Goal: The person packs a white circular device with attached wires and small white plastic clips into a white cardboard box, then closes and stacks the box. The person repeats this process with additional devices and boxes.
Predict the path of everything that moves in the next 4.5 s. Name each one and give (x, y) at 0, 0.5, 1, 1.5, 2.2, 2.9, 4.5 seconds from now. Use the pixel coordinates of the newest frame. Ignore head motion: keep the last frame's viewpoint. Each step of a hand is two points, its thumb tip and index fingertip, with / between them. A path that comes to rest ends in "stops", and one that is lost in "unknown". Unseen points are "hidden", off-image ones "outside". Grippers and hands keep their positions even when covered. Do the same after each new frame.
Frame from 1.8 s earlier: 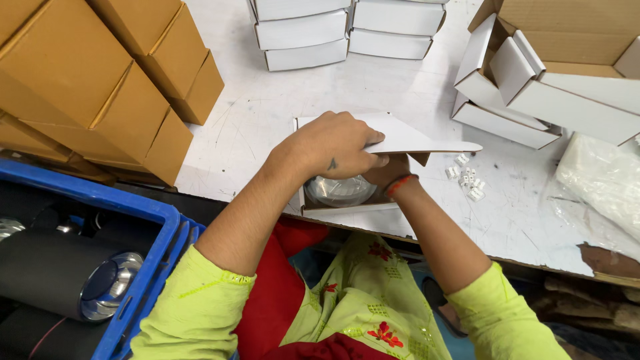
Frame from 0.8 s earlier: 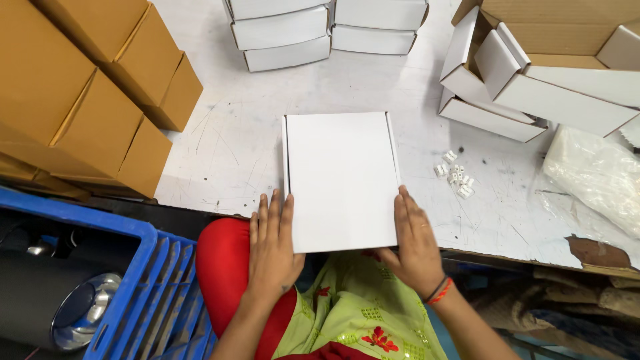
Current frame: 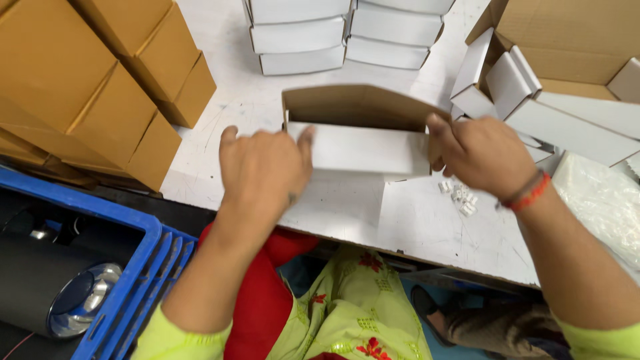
white cardboard box: (358, 150) (355, 131) (352, 133) (352, 128) (352, 135) (336, 194) outside
left hand: (306, 135)/(281, 169) (277, 130)/(278, 139) (283, 118)/(281, 132) (323, 139)/(301, 76) (315, 127)/(303, 97) (264, 186)/(272, 177) outside
right hand: (439, 126)/(448, 168) (423, 87)/(438, 123) (421, 95)/(438, 119) (423, 94)/(433, 106) (388, 143)/(409, 124) (403, 196)/(395, 181) (413, 206)/(409, 204)

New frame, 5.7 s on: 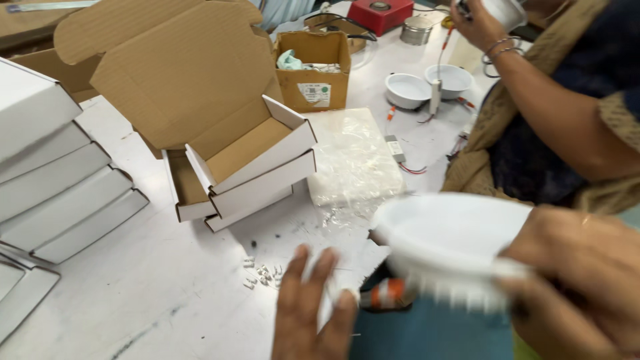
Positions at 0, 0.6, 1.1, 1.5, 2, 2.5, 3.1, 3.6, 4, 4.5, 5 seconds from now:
round white downlight with long wired driver: (460, 245) outside outside outside outside outside outside stops
small white wire connector: hidden hidden hidden hidden (203, 296) (177, 323) (187, 351) (187, 351) (188, 356) (185, 353) (181, 336)
left hand: (334, 325)/(333, 308) outside outside outside outside outside outside outside outside outside outside
right hand: (486, 267)/(498, 253) outside outside (236, 276)/(236, 263) (204, 304)/(203, 291) (182, 323)/(177, 320) (186, 347)/(189, 329) (188, 349)/(193, 325) (189, 353)/(195, 329) (185, 347)/(193, 331) (184, 327)/(178, 329)

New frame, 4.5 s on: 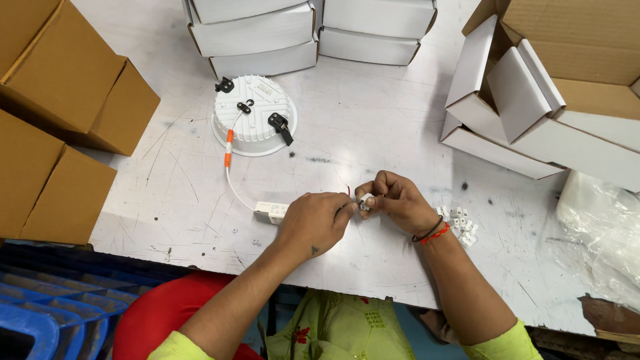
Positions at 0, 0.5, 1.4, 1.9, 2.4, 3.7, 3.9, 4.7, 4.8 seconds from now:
small white wire connector: (365, 202) (369, 187) (368, 197) (372, 188) (368, 190) (368, 200) (367, 201) (364, 205) (364, 205)
left hand: (354, 207)/(347, 217) (362, 237)/(355, 222) (355, 204)/(350, 204) (342, 218)/(344, 213) (354, 220)/(361, 208) (342, 215)/(340, 216) (344, 217)/(340, 217) (345, 221)/(343, 218) (344, 222)/(343, 218)
right hand: (370, 199)/(385, 194) (378, 184)/(372, 179) (370, 198)/(386, 191) (375, 188)/(385, 185) (375, 193)/(367, 184) (373, 205)/(366, 196) (373, 205)/(366, 196) (370, 211)/(364, 201) (369, 212)/(364, 202)

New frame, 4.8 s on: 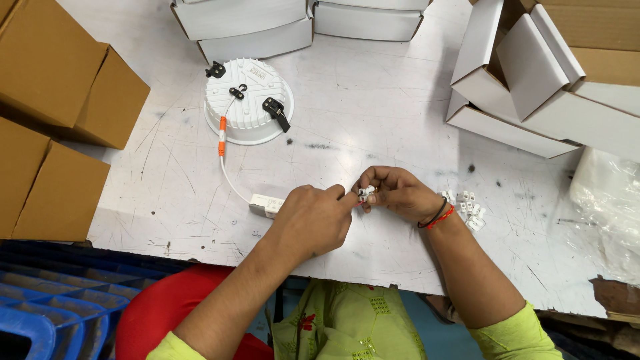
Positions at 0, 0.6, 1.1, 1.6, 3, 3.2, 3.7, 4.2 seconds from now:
round white downlight with long wired driver: (248, 99) (248, 100) (253, 98) (261, 98) (260, 97) (260, 97) (262, 97) (256, 98)
left hand: (344, 212)/(343, 207) (359, 206)/(355, 205) (360, 216)/(353, 205) (358, 204)/(363, 194) (355, 203)/(356, 198) (355, 204)/(356, 201) (359, 204)/(357, 200) (354, 198)/(350, 202)
right hand: (371, 200)/(365, 190) (370, 196)/(369, 189) (370, 197)/(369, 187) (374, 190)/(373, 182) stops

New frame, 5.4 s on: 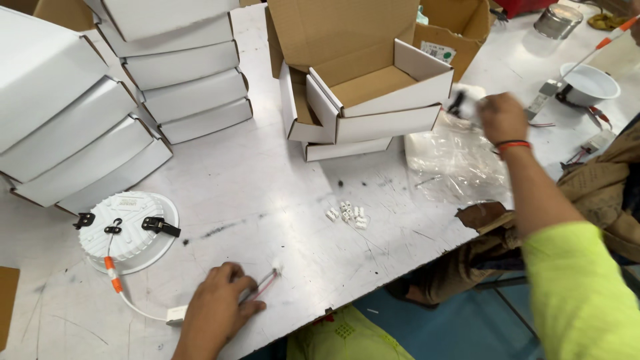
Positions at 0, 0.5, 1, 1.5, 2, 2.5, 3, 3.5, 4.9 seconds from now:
round white downlight with wired driver: (465, 104) (373, 148) (242, 210) (205, 186) (204, 187) (214, 189) (207, 192) (201, 198) (201, 197)
small white wire connector: hidden hidden hidden hidden (308, 201) (267, 225) (252, 243) (259, 236) (251, 252)
left hand: (258, 302)/(252, 279) (304, 302)/(267, 223) (216, 253)/(242, 248) (227, 256)/(205, 229) (254, 286)/(256, 269) (244, 255)/(243, 254) (234, 256)/(236, 248) (247, 260)/(249, 259) (253, 258)/(253, 263)

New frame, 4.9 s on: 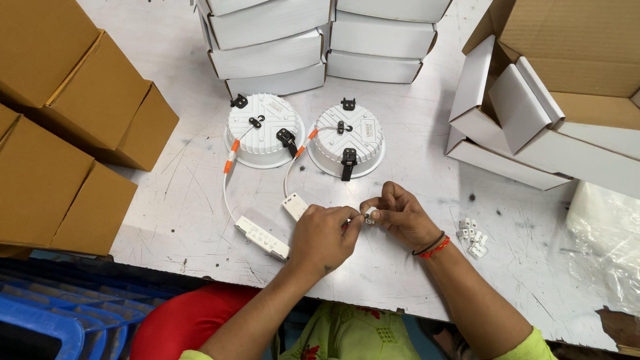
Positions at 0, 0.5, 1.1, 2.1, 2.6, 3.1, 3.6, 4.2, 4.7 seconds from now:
round white downlight with wired driver: (346, 139) (347, 139) (347, 139) (351, 140) (352, 139) (353, 142) (364, 143) stops
small white wire connector: (370, 215) (367, 206) (370, 202) (371, 204) (369, 204) (365, 202) (369, 208) stops
clear plastic bag: (604, 266) (604, 266) (604, 266) (604, 266) (604, 266) (604, 266) (604, 266) (638, 304) (429, 281)
left hand: (361, 220)/(356, 224) (361, 221)/(355, 210) (353, 221)/(350, 222) (363, 221)/(361, 217) (366, 219)/(362, 216) (369, 218)/(362, 199) (372, 219)/(370, 202) (409, 286)/(417, 245) (356, 220)/(357, 223)
right hand: (375, 212)/(394, 205) (375, 203)/(376, 198) (373, 210)/(370, 196) (378, 206)/(374, 197) (375, 208)/(372, 201) (372, 206)/(370, 191) (597, 289)/(602, 277) (595, 306)/(608, 294) (507, 258)/(520, 226)

